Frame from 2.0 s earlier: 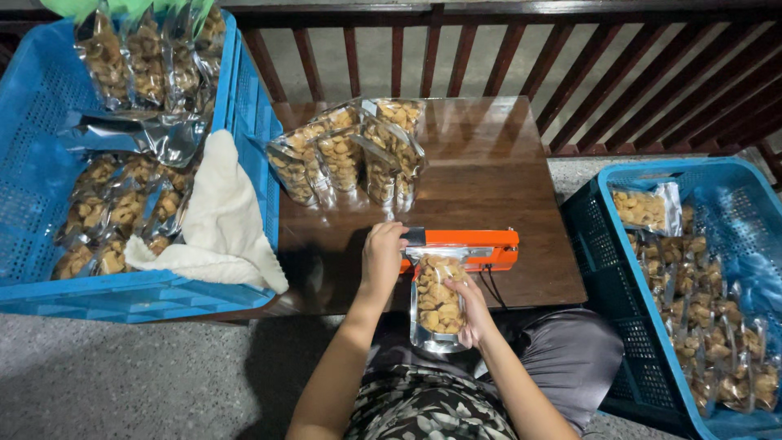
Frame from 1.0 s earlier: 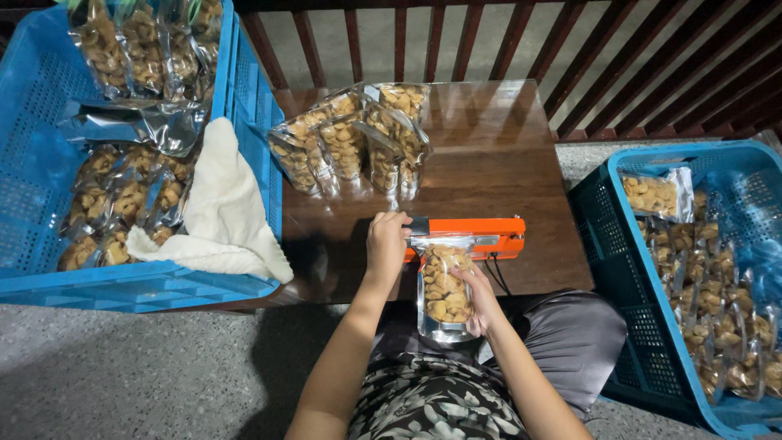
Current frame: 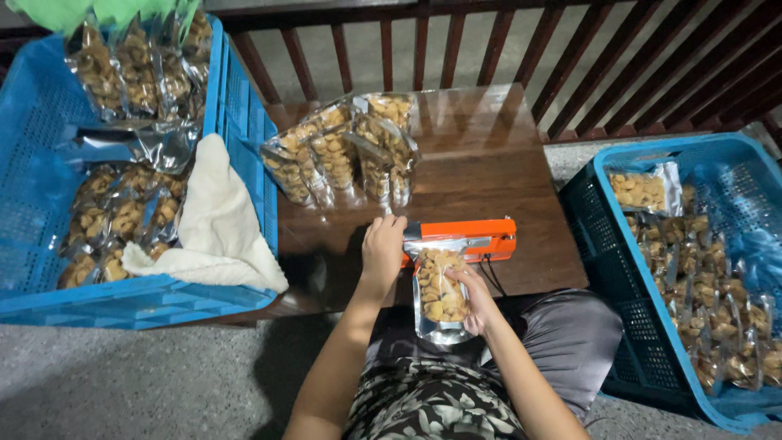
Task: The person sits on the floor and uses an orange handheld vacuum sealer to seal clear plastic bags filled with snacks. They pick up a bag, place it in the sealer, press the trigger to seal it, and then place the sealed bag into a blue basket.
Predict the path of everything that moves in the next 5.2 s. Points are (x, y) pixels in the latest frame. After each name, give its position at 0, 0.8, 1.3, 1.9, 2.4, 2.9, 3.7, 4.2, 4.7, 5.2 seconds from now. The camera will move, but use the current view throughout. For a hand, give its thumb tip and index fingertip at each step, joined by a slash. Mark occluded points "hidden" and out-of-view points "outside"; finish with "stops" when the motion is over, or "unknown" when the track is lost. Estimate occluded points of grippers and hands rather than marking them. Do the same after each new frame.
clear snack bag: (440, 290) (636, 281) (680, 242) (691, 240) (691, 251) (692, 262) (684, 272) stops
clear snack bag: (374, 171) hidden hidden hidden hidden hidden (382, 160) (417, 155) (469, 297) (455, 291)
left hand: (400, 232)/(405, 226) (619, 352)/(646, 312) (654, 241)/(667, 248) (646, 251)/(634, 249) (650, 262)/(632, 259) (655, 273)/(643, 271) (369, 159)/(378, 141) (428, 136)/(433, 115) (440, 217)/(449, 197) (410, 238)/(415, 222)
right hand: (449, 271)/(440, 261) (646, 281)/(642, 261) (681, 247)/(669, 241) (655, 376)/(680, 383) (662, 396)/(680, 395) (667, 408)/(684, 418) (429, 194)/(427, 183) (400, 202)/(443, 147) (468, 295)/(483, 258) (460, 281)/(466, 262)

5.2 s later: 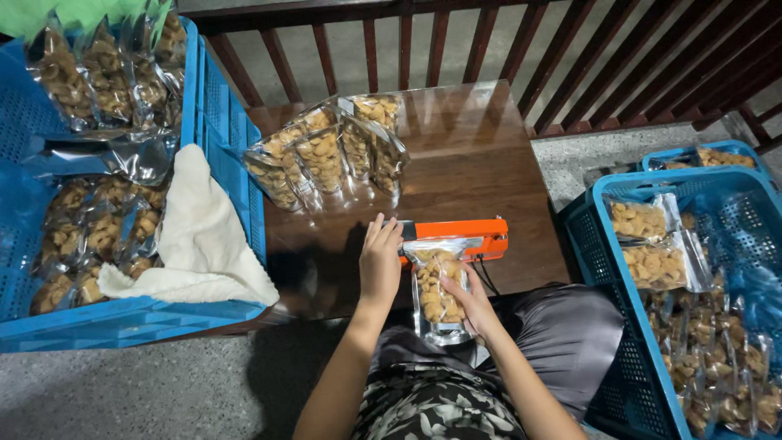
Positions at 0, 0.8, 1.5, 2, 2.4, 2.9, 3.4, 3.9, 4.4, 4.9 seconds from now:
orange bag sealer: (450, 240) (449, 242) (448, 241) (447, 240) (448, 238) (447, 239) (447, 239) (432, 246) stops
clear snack bag: (441, 291) (443, 294) (442, 293) (441, 292) (443, 290) (441, 290) (449, 292) (552, 314) (704, 318) (672, 310)
left hand: (395, 241)/(399, 225) (386, 243)/(394, 229) (387, 241)/(394, 230) (385, 241)/(392, 227) (385, 240)/(391, 227) (385, 238)/(391, 225) (395, 237)/(400, 222) (535, 317)/(533, 291) (662, 357)/(697, 330) (625, 307)/(627, 309)
right hand: (446, 281)/(451, 262) (446, 283)/(452, 263) (445, 281)/(453, 263) (442, 281)/(452, 263) (444, 280)/(452, 261) (442, 279)/(452, 261) (453, 283)/(456, 264) (552, 313)/(565, 289) (701, 319)/(699, 310) (651, 303)/(663, 304)

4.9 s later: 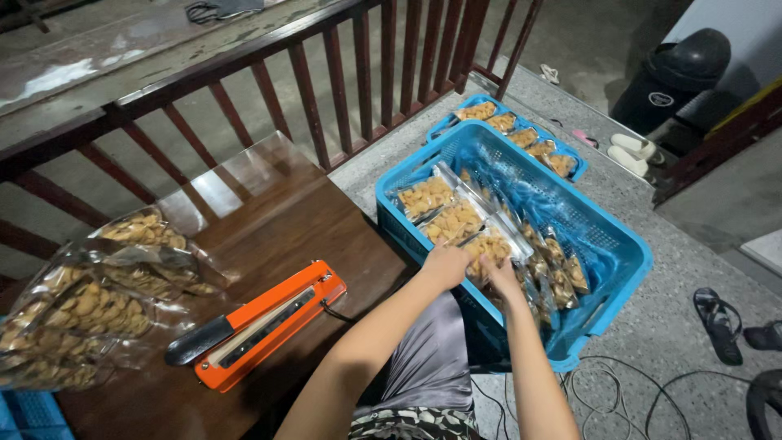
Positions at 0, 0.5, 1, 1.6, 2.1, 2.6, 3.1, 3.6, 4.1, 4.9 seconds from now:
orange bag sealer: (266, 325) (266, 325) (266, 325) (266, 325) (266, 325) (265, 310) (271, 309) (276, 306) (286, 302) (283, 304)
clear snack bag: hidden hidden (152, 289) (211, 279) (207, 278) (283, 375) (271, 376) (272, 374) (270, 373) (264, 378)
left hand: (460, 268)/(464, 267) (265, 250)/(272, 239) (167, 265)/(166, 256) (219, 267)/(211, 258) (182, 258)/(191, 238) (178, 337)/(172, 323) (180, 359)/(179, 337) (182, 344)/(188, 340) (200, 337)/(205, 334) (200, 336)/(204, 334)
right hand: (479, 250)/(493, 243) (409, 248)/(408, 234) (216, 317)/(200, 289) (242, 290)/(240, 251) (237, 299)/(248, 247) (289, 362)/(296, 345) (273, 362)/(287, 338) stops

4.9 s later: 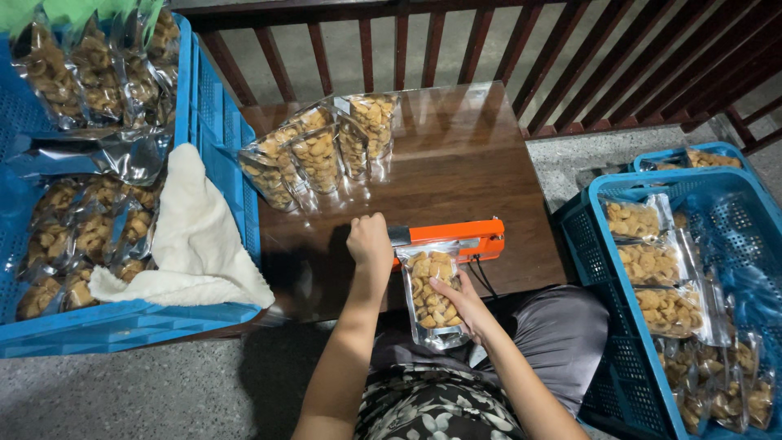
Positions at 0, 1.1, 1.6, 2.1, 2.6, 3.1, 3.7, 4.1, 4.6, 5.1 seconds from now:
orange bag sealer: (444, 241) (442, 240) (424, 244) (424, 244) (424, 244) (424, 244) (424, 244) (424, 244) (424, 244) (442, 241)
clear snack bag: (434, 293) (438, 294) (555, 321) (737, 356) (683, 347) (680, 345) (693, 353) stops
clear snack bag: (352, 150) (352, 150) hidden hidden hidden hidden (356, 157) (373, 161) (457, 215) (435, 304)
left hand: (375, 227)/(379, 228) (375, 234)/(378, 231) (537, 300)/(536, 283) (677, 385)/(719, 368) (633, 337)/(647, 344) (638, 333)/(648, 326) (380, 145)/(380, 121) (372, 136)/(378, 126) (401, 184)/(397, 163) (385, 234)/(381, 220)
right hand: (433, 281)/(440, 270) (438, 281)/(445, 269) (547, 317)/(547, 303) (720, 355)/(704, 353) (664, 341)/(662, 349) (665, 354)/(660, 364) (466, 184)/(468, 164) (392, 179)/(399, 141) (447, 234)/(492, 181) (439, 287)/(440, 276)

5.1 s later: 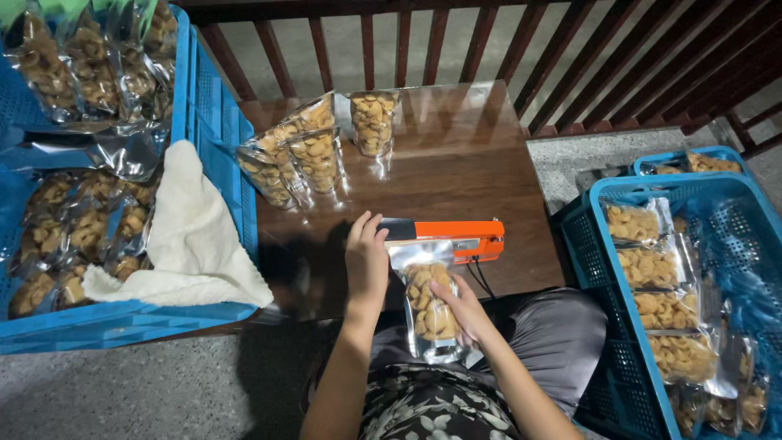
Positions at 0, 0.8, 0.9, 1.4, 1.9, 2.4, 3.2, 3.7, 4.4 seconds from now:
clear snack bag: (431, 302) (437, 297) (438, 295) (438, 297) (438, 297) (439, 296) (446, 299) (596, 326) (711, 393)
left hand: (383, 231)/(379, 217) (379, 239)/(371, 230) (377, 239)/(372, 229) (379, 239)/(372, 230) (379, 240)/(372, 231) (379, 239)/(372, 231) (388, 233)/(383, 216) (558, 372)/(569, 331) (650, 387)/(654, 391)
right hand: (435, 286)/(437, 275) (438, 275)/(441, 263) (438, 275)/(439, 263) (439, 277)/(442, 262) (439, 278)/(440, 270) (439, 277)/(440, 272) (449, 278)/(442, 273) (581, 316)/(578, 303) (693, 385)/(706, 388)

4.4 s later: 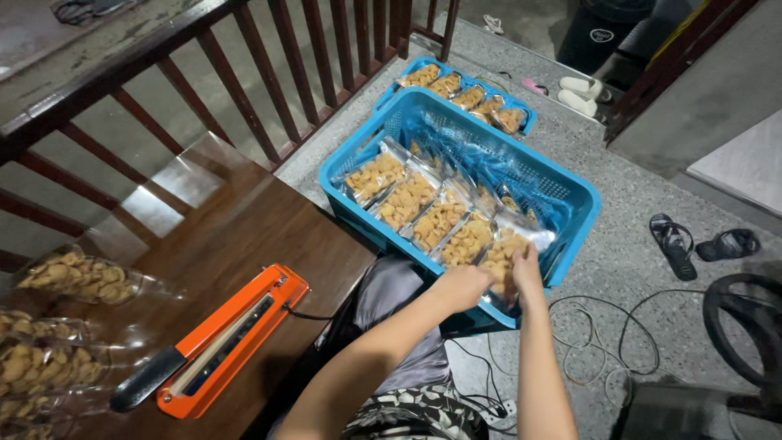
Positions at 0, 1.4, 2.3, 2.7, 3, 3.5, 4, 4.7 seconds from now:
orange bag sealer: (226, 341) (226, 341) (226, 341) (226, 330) (225, 329) (239, 323) stops
clear snack bag: (510, 258) hidden (478, 296) stops
clear snack bag: (61, 364) (43, 367) (232, 359) (279, 373) (277, 370) (279, 367) (280, 365) (284, 363)
left hand: (480, 286)/(486, 285) (2, 374)/outside (63, 359)/(44, 334) (158, 373)/(157, 365) (157, 373)/(150, 363) (169, 371)/(165, 358) (160, 367)/(166, 357) (159, 368)/(166, 358)
right hand: (517, 246)/(528, 238) (110, 341)/(103, 336) (217, 404)/(201, 336) (258, 387)/(261, 356) (254, 384)/(258, 352) (254, 381)/(259, 348) (254, 380)/(266, 344) (258, 371)/(274, 340)

